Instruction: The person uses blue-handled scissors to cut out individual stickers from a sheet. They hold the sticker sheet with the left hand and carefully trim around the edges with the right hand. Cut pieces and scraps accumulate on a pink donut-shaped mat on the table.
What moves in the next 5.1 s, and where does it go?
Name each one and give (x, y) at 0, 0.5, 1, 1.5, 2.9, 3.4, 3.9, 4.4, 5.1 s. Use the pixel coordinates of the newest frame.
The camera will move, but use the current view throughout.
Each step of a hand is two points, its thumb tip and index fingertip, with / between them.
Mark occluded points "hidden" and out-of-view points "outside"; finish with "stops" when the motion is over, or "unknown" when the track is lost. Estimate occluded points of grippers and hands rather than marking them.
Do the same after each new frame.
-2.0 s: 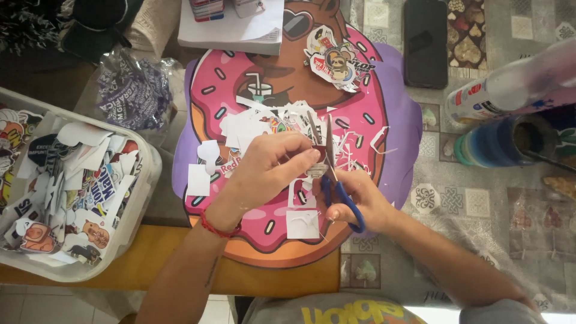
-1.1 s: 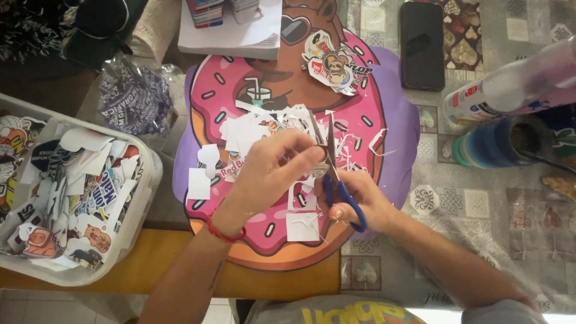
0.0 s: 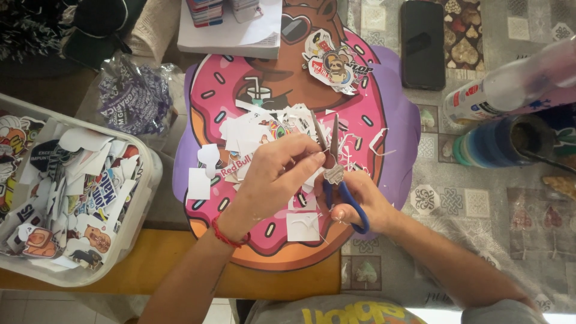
blue-handled scissors: (334, 173) (336, 172) (335, 172) (345, 164) (345, 165) (360, 148) (367, 150) (331, 171) (329, 173)
small dark red and grey sticker: (332, 168) (336, 166) (337, 165) (326, 180) (317, 158) (331, 171) (329, 165) (307, 146) (310, 148)
left hand: (320, 155)/(322, 163) (321, 155)/(323, 163) (322, 156)/(324, 165) (317, 168)/(320, 172) (321, 151)/(330, 152) (327, 170)/(331, 167) (334, 171)/(338, 167) (312, 146)/(319, 154) (315, 148)/(320, 153)
right hand: (321, 215)/(324, 201) (319, 210)/(327, 206) (317, 212)/(329, 207) (332, 202)/(335, 196) (337, 207)/(316, 197) (332, 177)/(334, 173) (336, 173)/(340, 172) (313, 216)/(312, 190) (313, 222)/(307, 188)

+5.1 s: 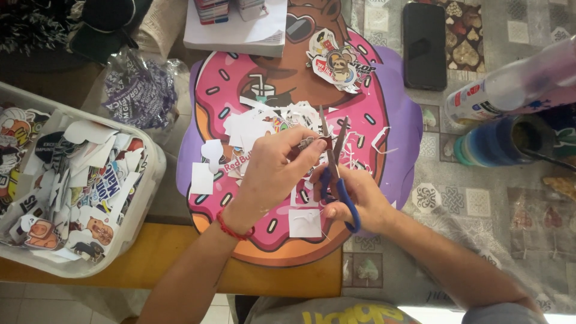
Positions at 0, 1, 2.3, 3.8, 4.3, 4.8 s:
blue-handled scissors: (333, 168) (333, 167) (335, 166) (347, 162) (331, 169) (334, 166)
small dark red and grey sticker: (315, 142) (315, 142) (320, 148) (328, 145) (318, 155) (322, 160)
left hand: (320, 143)/(325, 147) (318, 142)/(324, 148) (321, 150)/(326, 154) (305, 124)/(315, 118) (318, 144)/(318, 145) (320, 149)/(322, 151)
right hand: (317, 216)/(311, 184) (317, 208)/(320, 192) (318, 203)/(323, 194) (333, 205)/(323, 185) (322, 208)/(322, 195) (325, 210)/(327, 198)

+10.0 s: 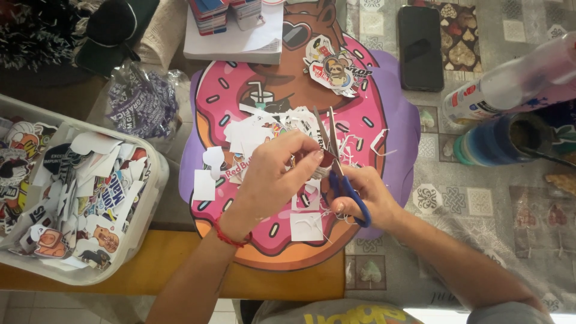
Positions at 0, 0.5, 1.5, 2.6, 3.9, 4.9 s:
blue-handled scissors: (336, 167) (337, 165) (370, 142) (356, 149) (331, 171) (328, 172)
small dark red and grey sticker: (324, 164) (317, 159) (326, 161) (320, 142) (320, 152) (315, 145)
left hand: (316, 154)/(321, 155) (312, 148)/(317, 151) (324, 170)/(323, 170) (313, 146)/(315, 147) (313, 154)/(315, 162) (309, 146)/(310, 150)
right hand: (326, 209)/(330, 204) (326, 209)/(326, 198) (341, 164)/(341, 167) (332, 172)/(330, 172) (318, 211)/(314, 191) (318, 213)/(314, 192)

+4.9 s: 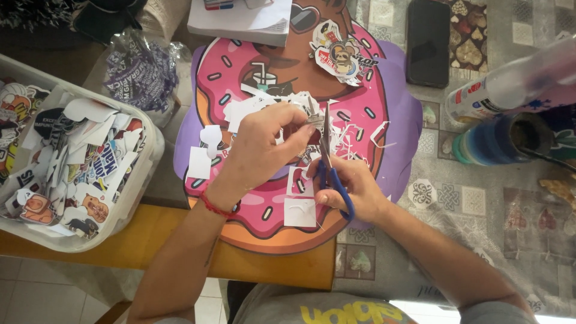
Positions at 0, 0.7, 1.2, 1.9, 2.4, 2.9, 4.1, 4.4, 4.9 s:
small dark red and grey sticker: (315, 128) (316, 129) (316, 129) (314, 128) (316, 130) (316, 133) (322, 136) (321, 138) (331, 140)
left hand: (308, 128)/(309, 132) (311, 128)/(310, 133) (309, 127)/(309, 133) (307, 127)/(308, 132) (309, 129)/(311, 134) (310, 130)/(310, 135) (316, 135)/(315, 138) (318, 128)/(318, 129) (317, 135)/(322, 134)
right hand: (312, 198)/(309, 178) (314, 199)/(309, 179) (314, 196)/(312, 179) (315, 195)/(317, 181) (314, 196)/(315, 183) (314, 197)/(314, 181) (317, 194)/(316, 180) (318, 197)/(316, 181) (324, 200)/(317, 181)

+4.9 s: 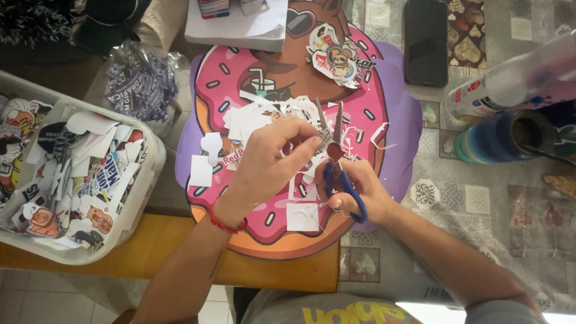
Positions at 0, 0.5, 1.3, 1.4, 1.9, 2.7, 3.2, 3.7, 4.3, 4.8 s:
small dark red and grey sticker: (330, 145) (337, 143) (340, 141) (340, 141) (340, 142) (335, 144) (322, 146) (319, 146) stops
left hand: (316, 141)/(321, 140) (321, 148)/(324, 148) (327, 150)/(327, 158) (328, 151)/(327, 159) (327, 144)/(326, 144) (322, 141)/(322, 140) (312, 131)/(315, 137) (311, 130)/(313, 139) stops
right hand: (325, 205)/(318, 186) (324, 208)/(322, 191) (324, 205)/(329, 196) (326, 202)/(328, 195) (323, 203)/(320, 188) stops

